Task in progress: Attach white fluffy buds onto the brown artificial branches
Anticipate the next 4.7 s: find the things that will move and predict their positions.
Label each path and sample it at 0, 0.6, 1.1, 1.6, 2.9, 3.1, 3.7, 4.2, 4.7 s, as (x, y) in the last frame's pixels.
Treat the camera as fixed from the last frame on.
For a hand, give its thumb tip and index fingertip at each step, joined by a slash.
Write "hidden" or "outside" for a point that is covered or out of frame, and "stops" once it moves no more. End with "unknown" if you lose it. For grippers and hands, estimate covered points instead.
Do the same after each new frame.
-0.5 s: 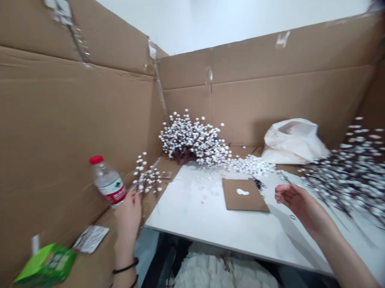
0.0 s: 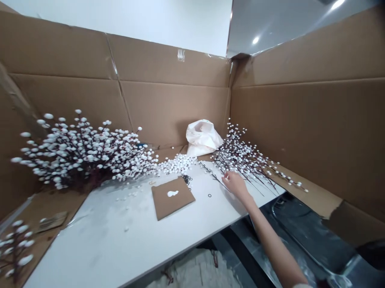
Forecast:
brown branch with white buds: (212, 174) (216, 173) (175, 170) (158, 187) (165, 182) (168, 182) (171, 187) (172, 188) (173, 183)
right hand: (225, 177)/(226, 178) (225, 181)/(225, 182) (199, 178)/(196, 179) (180, 184)/(182, 187) (187, 176)/(188, 179) (190, 175)/(192, 177) (191, 178)/(192, 180) (191, 179)/(192, 182) (192, 174)/(192, 177)

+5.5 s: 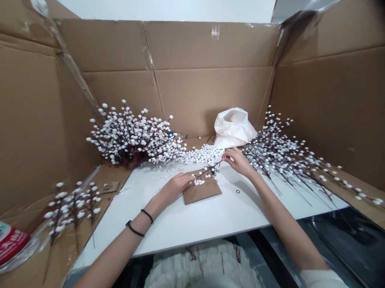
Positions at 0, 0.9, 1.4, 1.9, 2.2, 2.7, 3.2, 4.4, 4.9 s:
brown branch with white buds: (208, 170) (215, 168) (218, 150) (220, 131) (217, 116) (189, 139) (181, 145) stops
left hand: (190, 183)/(195, 181) (168, 172)/(174, 172) (180, 166)/(185, 165) (188, 160)/(190, 159) (188, 162)/(191, 162) (181, 162)/(186, 163) (179, 162)/(182, 162) (182, 163)/(184, 164) (185, 164)/(185, 165)
right hand: (223, 159)/(223, 161) (236, 152)/(237, 155) (242, 146)/(242, 149) (232, 144)/(232, 151) (216, 138)/(214, 143) (194, 161)/(194, 171) (190, 166)/(189, 173) stops

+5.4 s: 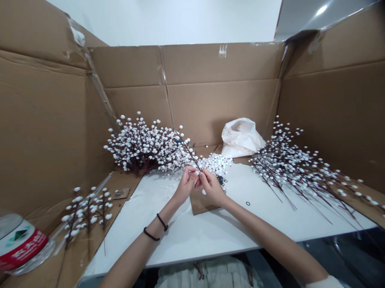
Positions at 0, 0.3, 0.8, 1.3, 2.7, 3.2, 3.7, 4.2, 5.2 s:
brown branch with white buds: (192, 156) (213, 136) (225, 131) (206, 141) (204, 161) (211, 159) (209, 160) (206, 161) (207, 165)
left hand: (196, 172)/(196, 173) (189, 165)/(192, 163) (210, 169)/(211, 170) (201, 167)/(202, 164) (204, 169)/(204, 168) (193, 163)/(197, 165) (198, 166)/(196, 164) stops
right hand: (199, 174)/(200, 182) (219, 156)/(216, 164) (226, 149)/(226, 157) (213, 157)/(218, 163) (204, 167)/(203, 168) (209, 160)/(209, 164) (206, 165)/(206, 167) (205, 168)/(204, 169) (204, 169)/(203, 172)

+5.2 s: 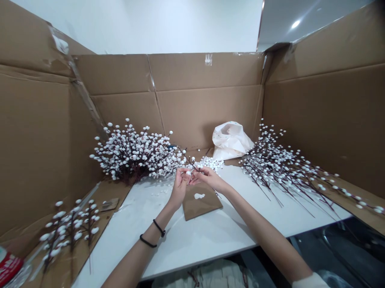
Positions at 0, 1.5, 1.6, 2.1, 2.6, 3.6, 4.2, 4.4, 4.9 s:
brown branch with white buds: (197, 170) (196, 170) (196, 171) (220, 153) (211, 155) (198, 171) (209, 179) stops
white fluffy bud: hidden hidden hidden hidden hidden (186, 169) (201, 179) (201, 177) (197, 172)
left hand: (187, 173)/(188, 172) (189, 174)/(190, 175) (189, 174)/(190, 175) (196, 175)/(200, 172) unknown
right hand: (194, 174)/(194, 177) (193, 175)/(192, 180) (193, 175)/(192, 180) (215, 153)/(215, 155) (208, 159)/(208, 159) (200, 164)/(198, 176) (202, 166)/(201, 170) (203, 167)/(202, 171) unknown

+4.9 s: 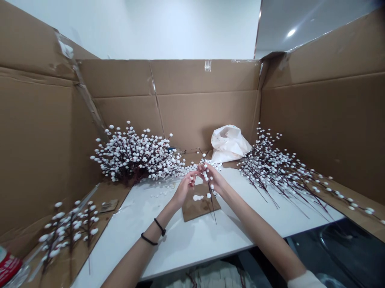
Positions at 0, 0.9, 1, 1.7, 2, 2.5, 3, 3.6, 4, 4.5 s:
left hand: (194, 175)/(200, 175) (190, 173)/(190, 172) (190, 172)/(189, 171) (190, 172)/(189, 172) (190, 173)/(189, 172) stops

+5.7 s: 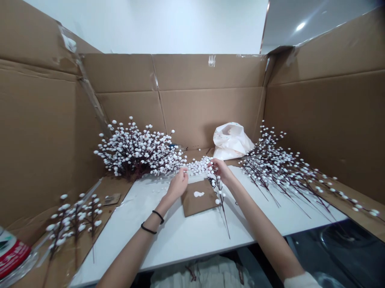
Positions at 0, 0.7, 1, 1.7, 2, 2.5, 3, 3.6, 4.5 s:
brown branch with white buds: (218, 189) (212, 186) (212, 191) (210, 198) (210, 198) (208, 198) (208, 199) (207, 199) (211, 195)
white fluffy bud: hidden hidden (191, 168) (188, 174) (188, 174) (188, 175) (188, 176) (187, 177) (199, 160)
left hand: (187, 174)/(190, 172) (198, 168)/(197, 168) (191, 169)/(190, 166) (190, 176)/(190, 173) (189, 176)/(191, 173) (190, 177)/(190, 174) (190, 179)/(190, 175) (191, 179)/(190, 175) (185, 184)/(182, 172)
right hand: (210, 162)/(210, 164) (207, 162)/(206, 164) (203, 165)/(203, 170) (195, 175)/(196, 180) (194, 175)/(194, 180) (193, 175)/(194, 181) (192, 176)/(194, 182) (192, 176)/(192, 182) (202, 161)/(200, 168)

